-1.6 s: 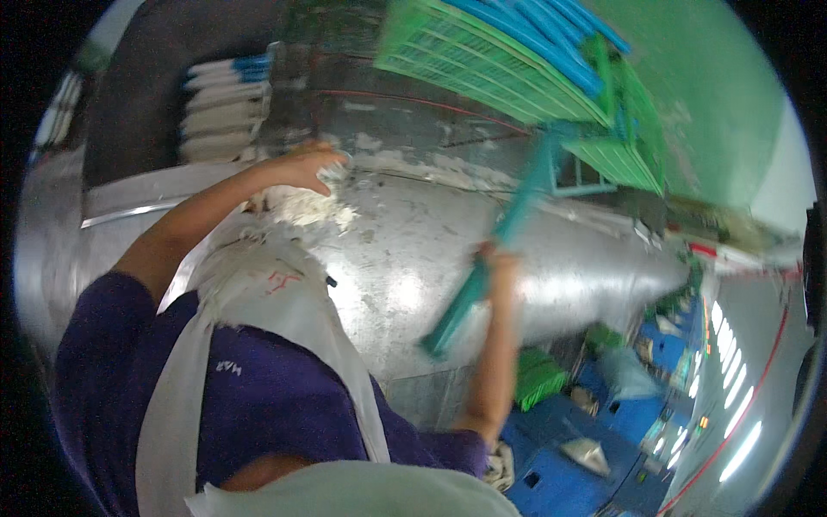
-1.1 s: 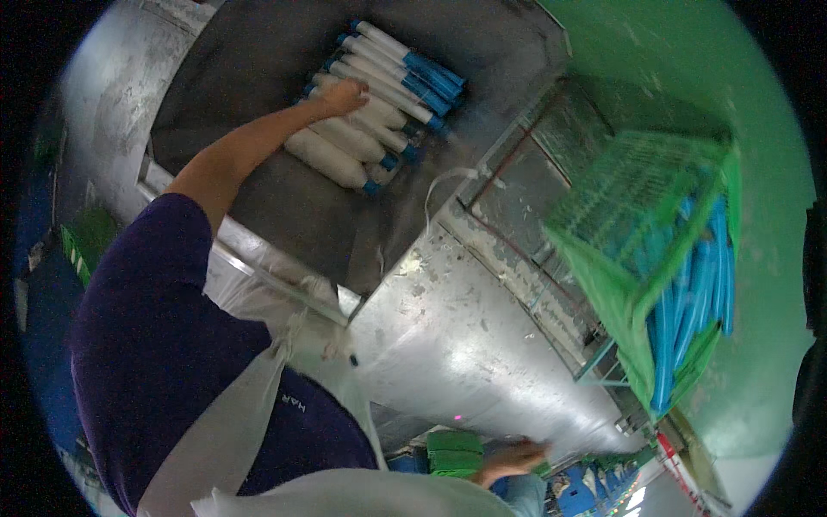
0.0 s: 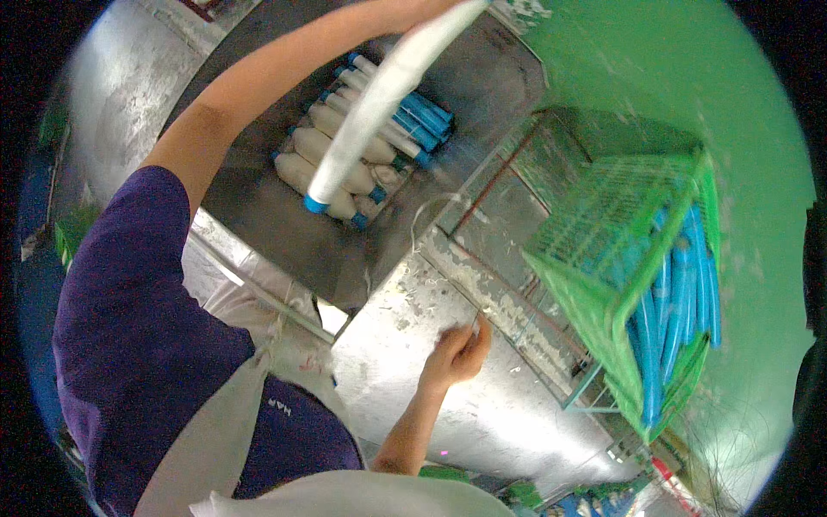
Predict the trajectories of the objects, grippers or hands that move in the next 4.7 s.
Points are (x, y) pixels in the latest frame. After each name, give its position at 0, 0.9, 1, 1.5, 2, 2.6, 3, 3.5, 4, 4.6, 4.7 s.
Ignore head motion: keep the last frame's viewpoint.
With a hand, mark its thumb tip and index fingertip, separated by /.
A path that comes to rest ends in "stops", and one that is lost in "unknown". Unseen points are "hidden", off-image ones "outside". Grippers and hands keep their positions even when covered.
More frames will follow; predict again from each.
blue bobbin tube with white fibre: (403, 67) (413, 369) (383, 376) (434, 359) (413, 348) (482, 389) (417, 480) (415, 457) (394, 468) (392, 458) (398, 453)
left hand: outside (444, 409)/(435, 340) (386, 414)/(389, 370) (423, 402)/(440, 350) (417, 393)/(427, 367) (470, 436)/(482, 393) (387, 453)/(421, 460) (458, 408)/(466, 371) (484, 438)/(493, 386) (469, 423)/(491, 386) (467, 422)/(489, 385)
right hand: (465, 330)/(478, 317) (374, 445)/(375, 435) (347, 441)/(349, 431) (396, 456)/(401, 445) (356, 454)/(360, 447) (383, 472)/(396, 467) (429, 502)/(437, 499) (388, 484)/(407, 490) (361, 495)/(356, 479) (364, 484)/(366, 475) (370, 474)/(379, 473)

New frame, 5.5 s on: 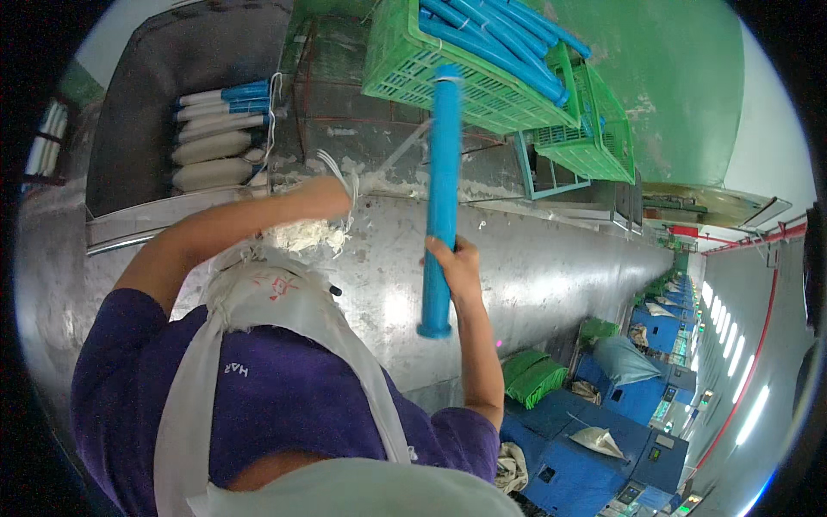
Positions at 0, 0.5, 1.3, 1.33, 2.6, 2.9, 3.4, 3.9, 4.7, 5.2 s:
blue bobbin tube with white fibre: hidden hidden (221, 93) (221, 93) (286, 124) (288, 183) (270, 132) (460, 277) (392, 285) (388, 268)
small metal blade: hidden hidden (389, 143) (390, 144) hidden hidden hidden (469, 255) hidden hidden
left hand: (330, 214)/(328, 209) (297, 217)/(316, 207) (212, 122)/(215, 114) (217, 119)/(219, 110) (291, 69)/(301, 90) (291, 121)/(302, 145) (284, 121)/(274, 114) (359, 273)/(383, 237) (407, 166)/(383, 135) (387, 151)/(379, 127)
right hand: (429, 238)/(432, 241) (429, 236)/(427, 240) (379, 152)/(393, 143) (379, 156)/(392, 149) (301, 125)/(296, 114) (306, 251)/(301, 242) (351, 285)/(340, 271) (474, 279)/(472, 264) (382, 319)/(371, 312) (377, 298)/(396, 287)

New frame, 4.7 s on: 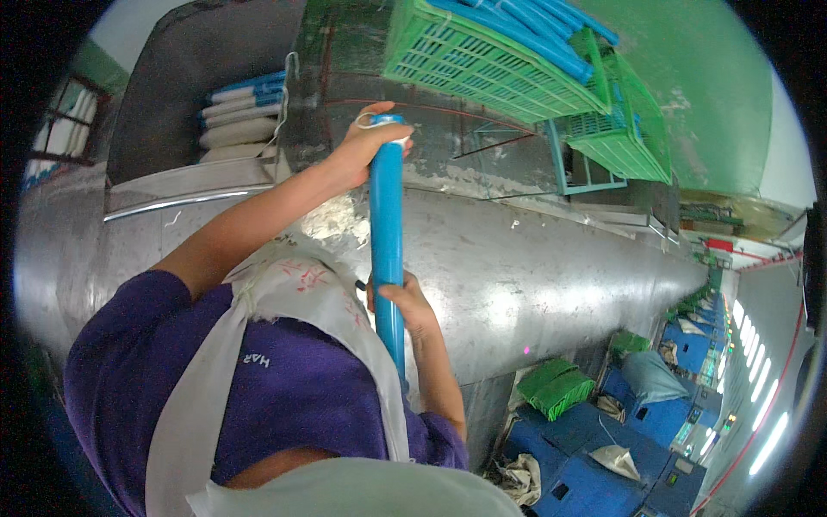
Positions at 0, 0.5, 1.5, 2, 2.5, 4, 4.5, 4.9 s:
blue bobbin tube with white fibre: (386, 246) (385, 230) (417, 341) (662, 187) hidden hidden hidden hidden
blue bobbin tube with white fibre: (246, 93) (246, 93) (246, 93) (246, 93) (246, 93) (321, 131) (297, 170) (378, 130)
left hand: (409, 129)/(390, 104) (389, 114)/(383, 94) (193, 4)/outside (318, 218)/(351, 192) (217, 109)/(214, 105) (310, 59)/(328, 84) (295, 172)/(296, 169) (346, 180)/(347, 134)
right hand: (378, 286)/(371, 282) (381, 270)/(403, 261) (406, 338)/(422, 342) (671, 221)/(671, 218) (377, 101)/(385, 89) (324, 98)/(320, 90) (315, 278)/(311, 267) (390, 229)/(385, 202)

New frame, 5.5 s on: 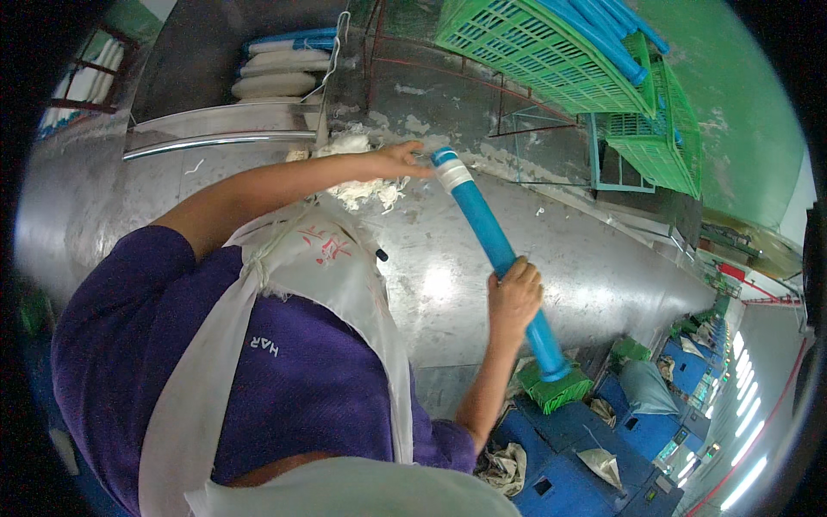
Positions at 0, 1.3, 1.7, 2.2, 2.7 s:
blue bobbin tube with white fibre: (500, 256) (611, 207) (544, 115) stops
left hand: (427, 171)/(424, 151) (366, 156)/(391, 134) (278, 33)/(279, 27) (322, 76)/(326, 65) (311, 68)/(320, 49)
right hand: (500, 272)/(522, 260) (625, 214)/(618, 211) (607, 156)/(606, 154) (437, 140)/(449, 146) (412, 144)/(419, 143)

